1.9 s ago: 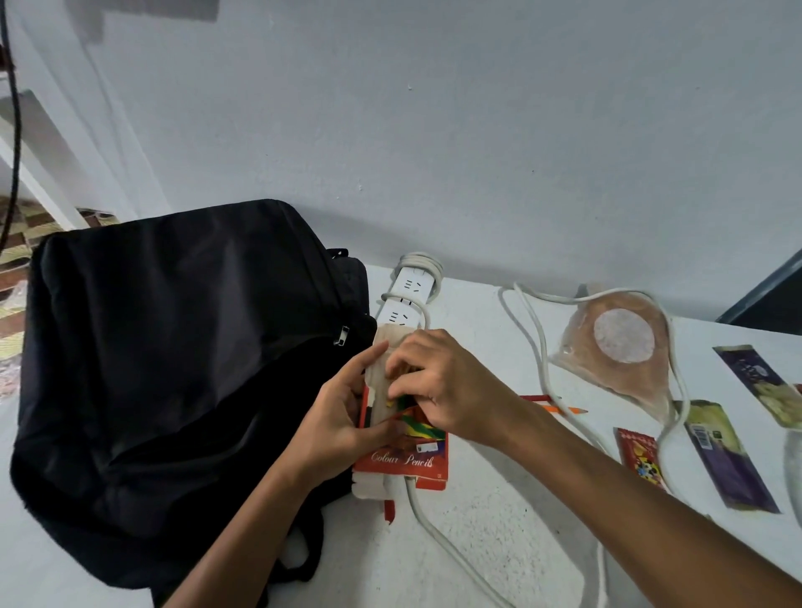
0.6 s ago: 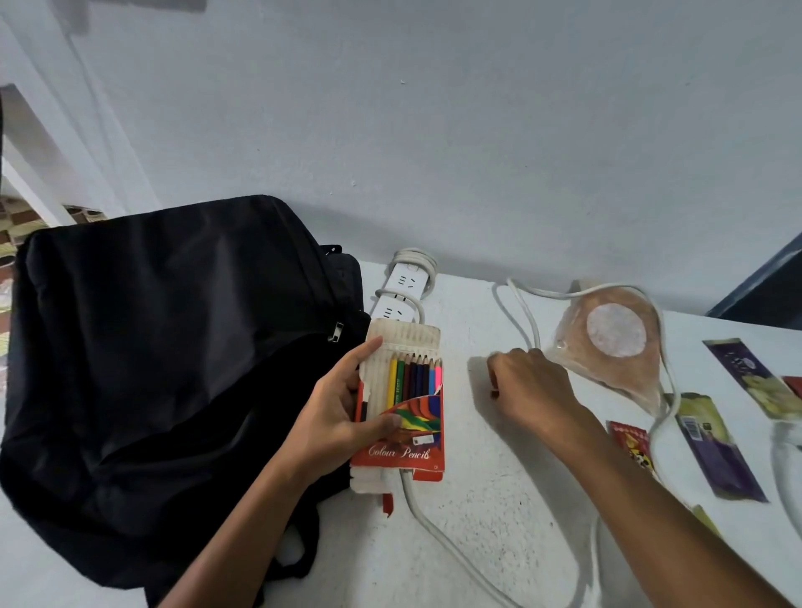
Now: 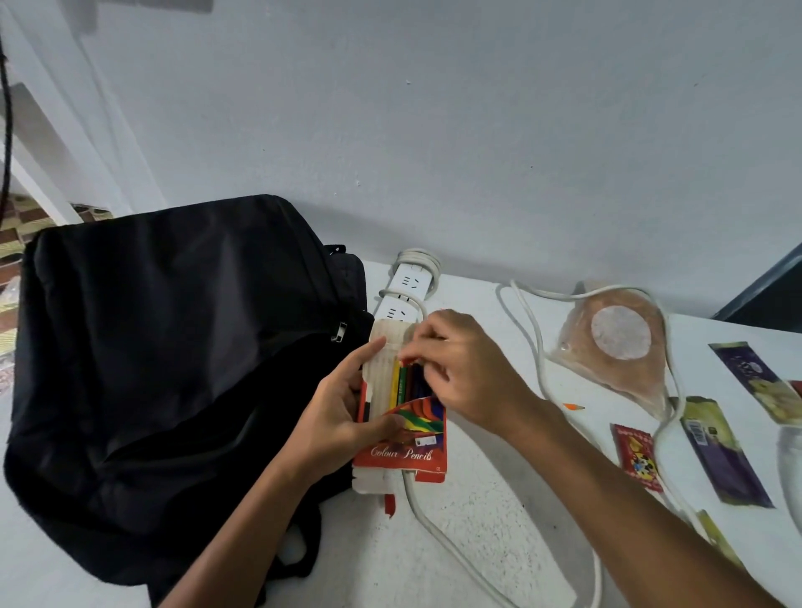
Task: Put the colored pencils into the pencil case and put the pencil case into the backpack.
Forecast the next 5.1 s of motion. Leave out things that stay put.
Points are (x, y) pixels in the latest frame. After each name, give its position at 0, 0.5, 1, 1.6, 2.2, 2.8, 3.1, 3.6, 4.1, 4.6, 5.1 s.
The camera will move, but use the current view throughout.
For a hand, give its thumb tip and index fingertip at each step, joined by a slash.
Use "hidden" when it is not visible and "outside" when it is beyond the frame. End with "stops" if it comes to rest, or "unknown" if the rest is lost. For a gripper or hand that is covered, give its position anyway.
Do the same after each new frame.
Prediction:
red colour pencil box: (402, 411) (401, 414) (400, 413) (403, 408) (402, 410) (401, 411) (399, 410) (402, 408) (400, 395) (396, 395) (368, 491)
red pencil: (403, 362) (388, 351) (388, 374) (387, 384) (387, 384) (386, 381) (386, 379) (385, 376) (380, 376) (373, 387) (353, 509)
orange pencil: (570, 406) (570, 406) (570, 406) (499, 374) (440, 347) (382, 360) (373, 376) (372, 379) (370, 392) (354, 490) hidden
left hand: (405, 419)/(386, 341) (368, 392)/(387, 343) (357, 364)/(386, 345) (357, 358)/(387, 342) (355, 359)/(387, 342) (353, 355)/(387, 341) (349, 354)/(383, 341) (397, 394)/(385, 341) (395, 412)/(377, 336) (382, 419)/(319, 317) (324, 538)/(342, 462)
right hand: (422, 354)/(402, 355) (389, 393)/(382, 392) (406, 404)/(381, 393) (514, 389)/(505, 374) (432, 347)/(417, 334) (390, 394)/(376, 387) (393, 403)/(376, 396) (441, 353)/(425, 337) (419, 411)/(417, 387) (412, 421)/(404, 382) (470, 380)/(399, 401)

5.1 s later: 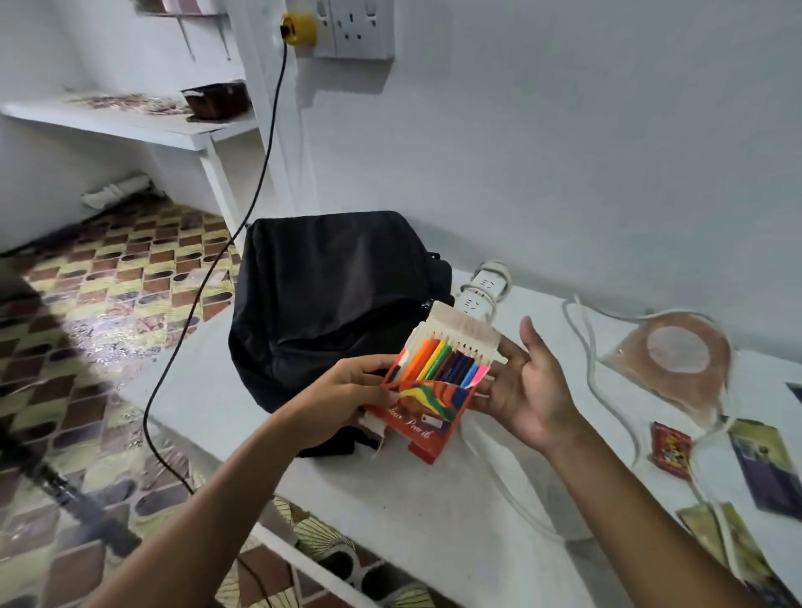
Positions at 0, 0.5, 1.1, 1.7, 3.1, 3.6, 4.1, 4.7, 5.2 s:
red colour pencil box: (432, 382) (418, 395) (446, 337) (442, 352) (332, 257) (345, 243) stops
black backpack: (332, 313) (332, 313) (332, 313) (330, 322) (327, 284) (327, 273) (322, 269) (322, 268) (329, 278)
left hand: (402, 398)/(418, 365) (392, 371)/(408, 357) (366, 397)/(372, 362) (344, 340)/(358, 333) (321, 99)/(347, 99) (323, 90)/(348, 88) (321, 95)/(343, 91) (323, 103)/(343, 97) (327, 114)/(348, 108)
right hand: (512, 322)/(461, 332) (444, 389)/(427, 368) (470, 345)/(462, 325) (468, 360)/(454, 338) (344, 271)/(354, 260) (347, 245)/(355, 242) (356, 222)/(347, 230) (350, 231)/(342, 230) (331, 262)/(337, 243)

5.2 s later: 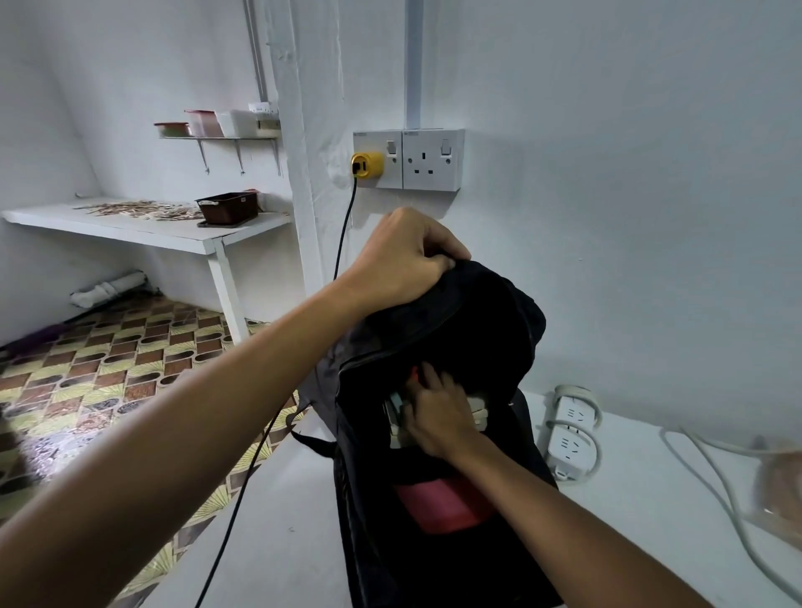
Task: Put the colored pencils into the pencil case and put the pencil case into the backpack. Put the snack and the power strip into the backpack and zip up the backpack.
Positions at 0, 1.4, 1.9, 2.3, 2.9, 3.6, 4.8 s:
black backpack: (429, 439) (422, 474) (422, 474) (422, 474) (422, 474) (429, 484) (442, 503)
clear bag of orange snack: (783, 493) (783, 493) (786, 496) outside (761, 458) (534, 396) (443, 432)
left hand: (443, 259)/(467, 253) (474, 537)/(488, 549) (730, 539)/(728, 531) (739, 519)/(749, 515) outside/(770, 431) (463, 506)/(448, 468) (434, 367)/(435, 366)
right hand: (405, 401)/(406, 376) (665, 567)/(644, 566) outside outside outside (594, 462)/(553, 411) (469, 444)/(450, 446)

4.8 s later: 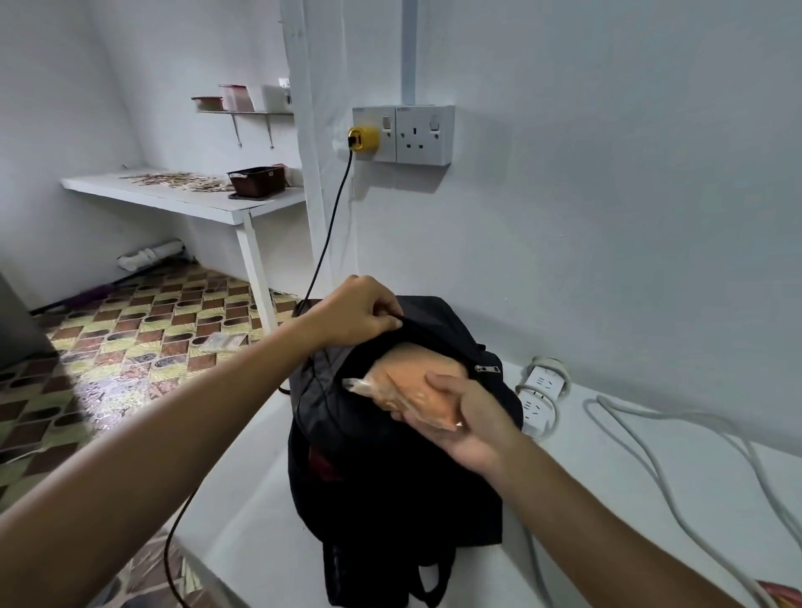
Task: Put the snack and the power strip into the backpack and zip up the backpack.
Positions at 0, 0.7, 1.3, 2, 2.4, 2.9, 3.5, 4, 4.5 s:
black backpack: (399, 439) (391, 436) (392, 427) (378, 417) (378, 413) (379, 414) (381, 414) (394, 418) (397, 435)
clear bag of orange snack: (414, 385) (371, 360) hidden hidden hidden hidden hidden hidden hidden
small red snack packet: (779, 595) (779, 595) (779, 595) (779, 595) (779, 595) outside (797, 605) (499, 408) (378, 383)
left hand: (398, 321)/(400, 321) (386, 314)/(391, 311) (385, 322)/(390, 324) (424, 383)/(433, 362) (429, 408)/(434, 393) (426, 417)/(432, 398) (425, 419)/(431, 397) (394, 395)/(394, 381) (383, 317)/(401, 316)
right hand: (416, 385)/(405, 389) (388, 377)/(387, 378) (376, 360)/(376, 362) (509, 426)/(491, 425) (755, 593)/(732, 565) outside/(757, 565) (801, 600)/(777, 568) (513, 414)/(515, 408) (390, 400)/(378, 388)

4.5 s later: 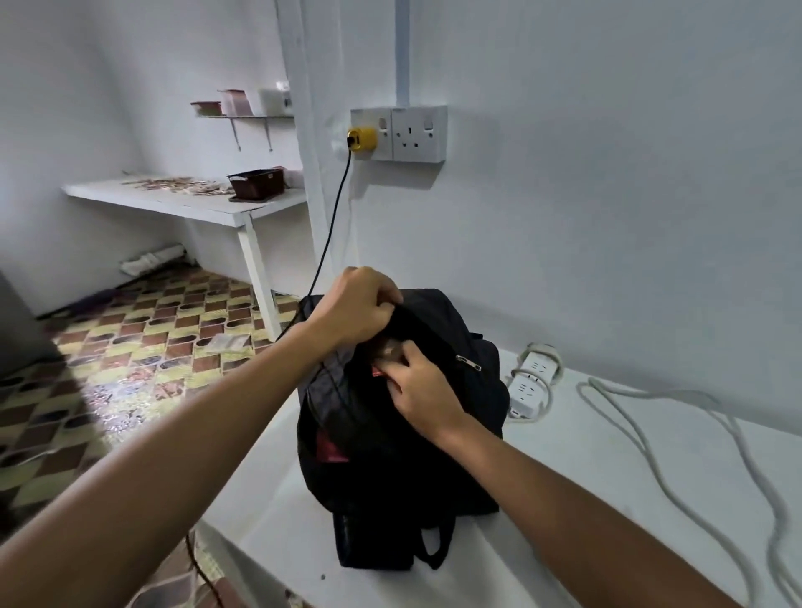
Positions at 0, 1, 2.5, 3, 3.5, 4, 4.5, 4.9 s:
black backpack: (399, 414) (379, 403) (416, 409) (398, 410) (395, 400) (391, 407) (388, 400) (392, 379)
small red snack packet: (380, 367) hidden hidden (367, 379) (367, 379) hidden hidden hidden
purple and yellow snack packet: outside outside (605, 415) (427, 407) (377, 378) (398, 405) (397, 401) (398, 377)
left hand: (383, 303)/(400, 302) (407, 373)/(413, 357) (472, 423)/(471, 376) (363, 352)/(369, 354) (362, 335)/(365, 332) (334, 365)/(307, 342) (326, 363)/(315, 357) (331, 329)/(325, 310)
right hand: (391, 382)/(380, 371) (442, 409)/(428, 413) (617, 397)/(632, 401) (432, 399)/(425, 392) (390, 393)/(380, 377) (455, 344)/(457, 330) (448, 351)/(454, 347) (471, 332)/(476, 342)

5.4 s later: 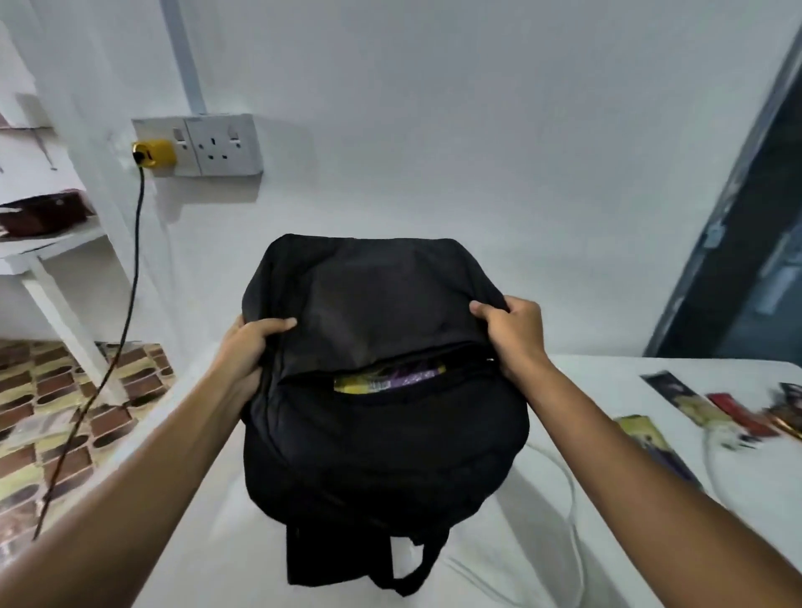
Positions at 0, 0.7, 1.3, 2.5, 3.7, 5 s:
black backpack: (383, 386) (525, 452) (538, 463) (554, 475) (523, 469) (548, 468)
purple and yellow snack packet: (388, 379) (549, 455) (601, 484) (601, 484) hidden hidden
purple and yellow snack packet: (655, 448) (655, 448) (643, 446) (499, 406) (481, 446) (481, 446)
left hand: (298, 324)/(289, 305) (431, 379)/(411, 359) (558, 422)/(549, 388) (530, 375)/(574, 367) (594, 430)/(615, 425) (579, 383)/(592, 381)
right hand: (471, 306)/(481, 317) (598, 387)/(604, 404) (671, 431)/(669, 436) (576, 427)/(564, 424) outside/(786, 452) (558, 434)/(552, 438)

